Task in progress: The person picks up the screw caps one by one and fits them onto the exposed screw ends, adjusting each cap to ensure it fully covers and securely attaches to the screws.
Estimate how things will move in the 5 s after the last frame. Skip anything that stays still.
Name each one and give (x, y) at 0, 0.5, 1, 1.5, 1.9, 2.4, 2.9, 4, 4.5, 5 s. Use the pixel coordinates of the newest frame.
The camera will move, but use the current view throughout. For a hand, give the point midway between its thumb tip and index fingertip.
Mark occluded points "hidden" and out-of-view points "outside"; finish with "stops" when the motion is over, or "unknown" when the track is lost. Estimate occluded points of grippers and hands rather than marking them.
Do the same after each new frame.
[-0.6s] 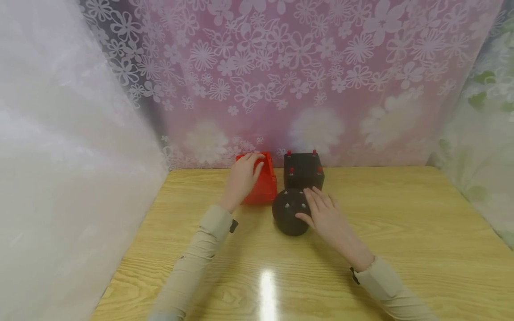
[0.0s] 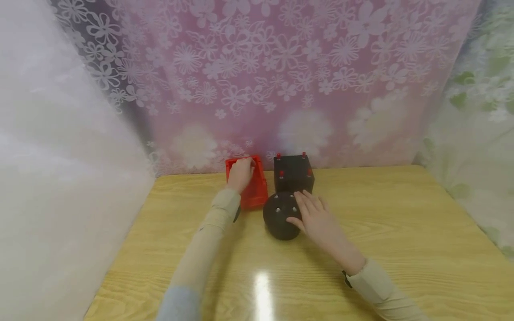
small red screw cap: hidden hidden hidden hidden hidden hidden (267, 192) (279, 192) stops
left hand: (259, 166) (255, 175) (258, 175) (255, 171) (257, 173) (264, 184) (276, 188) (285, 191) stops

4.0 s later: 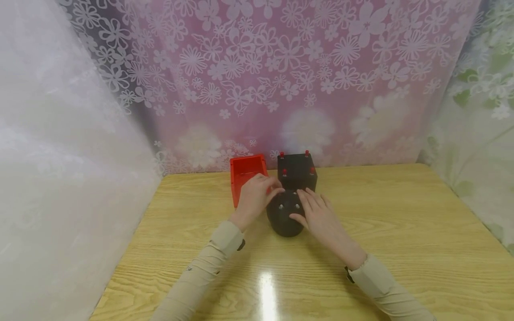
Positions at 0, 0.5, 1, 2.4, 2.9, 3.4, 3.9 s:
left hand: (288, 189) (288, 190) (288, 190) (263, 162) (264, 172) stops

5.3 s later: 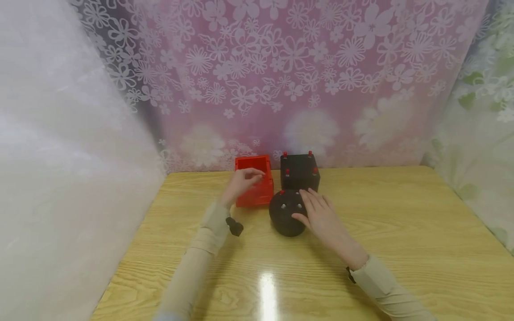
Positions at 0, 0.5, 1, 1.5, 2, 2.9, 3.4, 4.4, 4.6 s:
small red screw cap: (264, 177) (276, 179) (290, 176) (297, 187) stops
left hand: (269, 176) (281, 177) (296, 174) (303, 184) (304, 187) (304, 188) (301, 176) (269, 156) (268, 159)

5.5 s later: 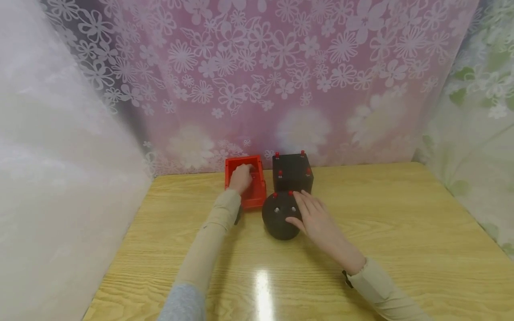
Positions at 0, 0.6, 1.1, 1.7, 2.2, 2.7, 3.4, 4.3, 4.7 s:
small red screw cap: hidden hidden hidden (254, 183) (256, 186) (261, 192) (268, 202) (275, 205) (276, 207)
left hand: (257, 171) (259, 178) (259, 179) (261, 180) (262, 184) (267, 189) (273, 197) (282, 202) (283, 204)

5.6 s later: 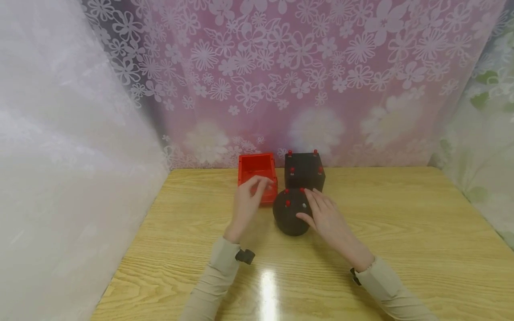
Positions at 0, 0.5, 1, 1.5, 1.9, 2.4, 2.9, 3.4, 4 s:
left hand: (277, 181) (257, 164) (264, 153) (264, 168) (263, 174) (264, 175) (266, 174) (269, 177) (272, 179)

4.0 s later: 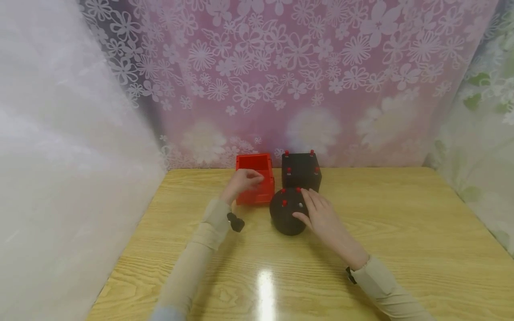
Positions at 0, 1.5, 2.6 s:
small red screw cap: (263, 180) (282, 182) (300, 202)
left hand: (269, 179) (287, 180) (307, 199)

